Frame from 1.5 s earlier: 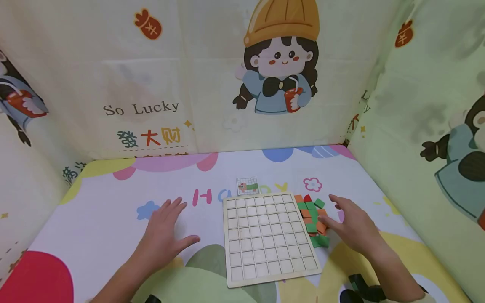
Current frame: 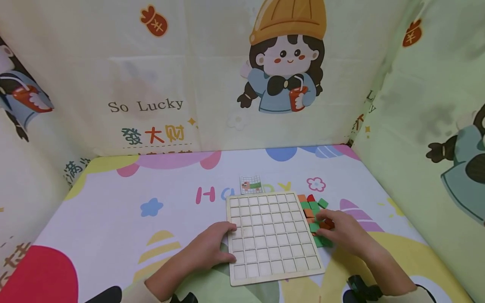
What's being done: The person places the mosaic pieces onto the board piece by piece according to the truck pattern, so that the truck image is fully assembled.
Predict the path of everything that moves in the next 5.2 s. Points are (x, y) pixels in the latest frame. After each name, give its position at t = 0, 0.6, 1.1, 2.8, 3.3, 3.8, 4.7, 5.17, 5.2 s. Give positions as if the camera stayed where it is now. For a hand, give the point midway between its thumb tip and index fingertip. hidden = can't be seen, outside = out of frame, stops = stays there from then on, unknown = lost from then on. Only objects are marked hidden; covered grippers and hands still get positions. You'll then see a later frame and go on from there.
green square tile: (314, 227) (314, 226) (309, 230) (304, 235) stops
right hand: (315, 230) (315, 231) (310, 235) (305, 240) (307, 233) (319, 233) (331, 245) stops

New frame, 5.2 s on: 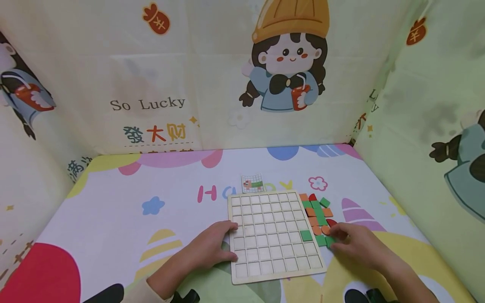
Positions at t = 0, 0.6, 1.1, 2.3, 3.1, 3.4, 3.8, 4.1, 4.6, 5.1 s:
green square tile: (330, 241) (332, 243) (332, 243) (331, 241) (314, 235) (304, 234) (298, 235) stops
right hand: (330, 245) (331, 247) (333, 247) (334, 245) (317, 239) (308, 238) (300, 238) stops

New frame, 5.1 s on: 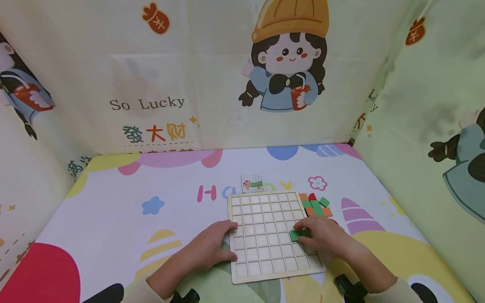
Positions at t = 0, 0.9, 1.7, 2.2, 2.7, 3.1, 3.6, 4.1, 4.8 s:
right hand: (297, 239) (300, 236) (319, 242) (323, 245) (324, 245) (324, 246) (324, 245) (324, 244) (318, 240)

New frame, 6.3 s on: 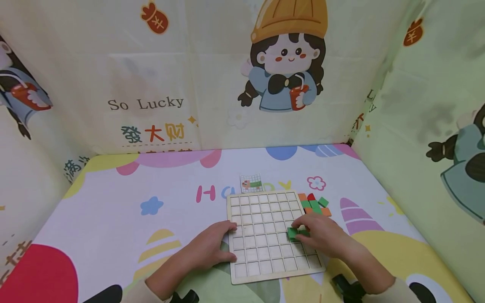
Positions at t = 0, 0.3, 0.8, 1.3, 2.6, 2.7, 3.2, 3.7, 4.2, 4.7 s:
green square tile: (292, 232) (289, 236) (286, 237) stops
right hand: (295, 237) (292, 240) (289, 241) (286, 240) (285, 241) (285, 241) (285, 241) (285, 240) (285, 234) (300, 223)

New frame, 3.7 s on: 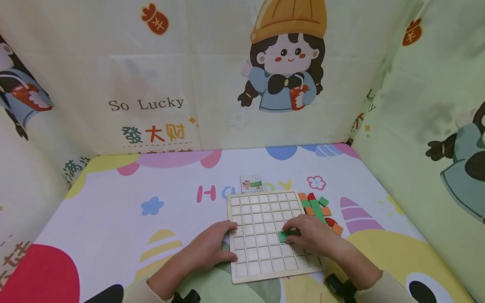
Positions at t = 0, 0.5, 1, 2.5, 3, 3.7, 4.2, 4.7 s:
right hand: (285, 240) (285, 233) (300, 222) (322, 229) stops

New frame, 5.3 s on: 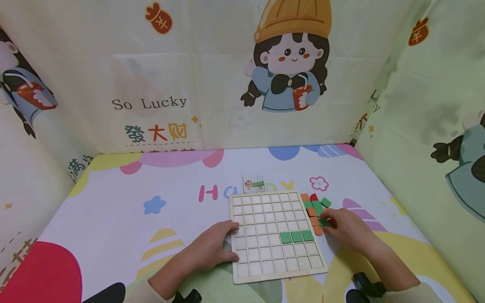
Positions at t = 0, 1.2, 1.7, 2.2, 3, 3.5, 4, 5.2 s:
green square tile: (324, 222) (325, 224) (325, 223) (326, 222) (315, 222) (305, 222) (297, 225) (280, 233)
right hand: (323, 228) (325, 230) (324, 229) (325, 228) (312, 228) (303, 228) (295, 230) (279, 236)

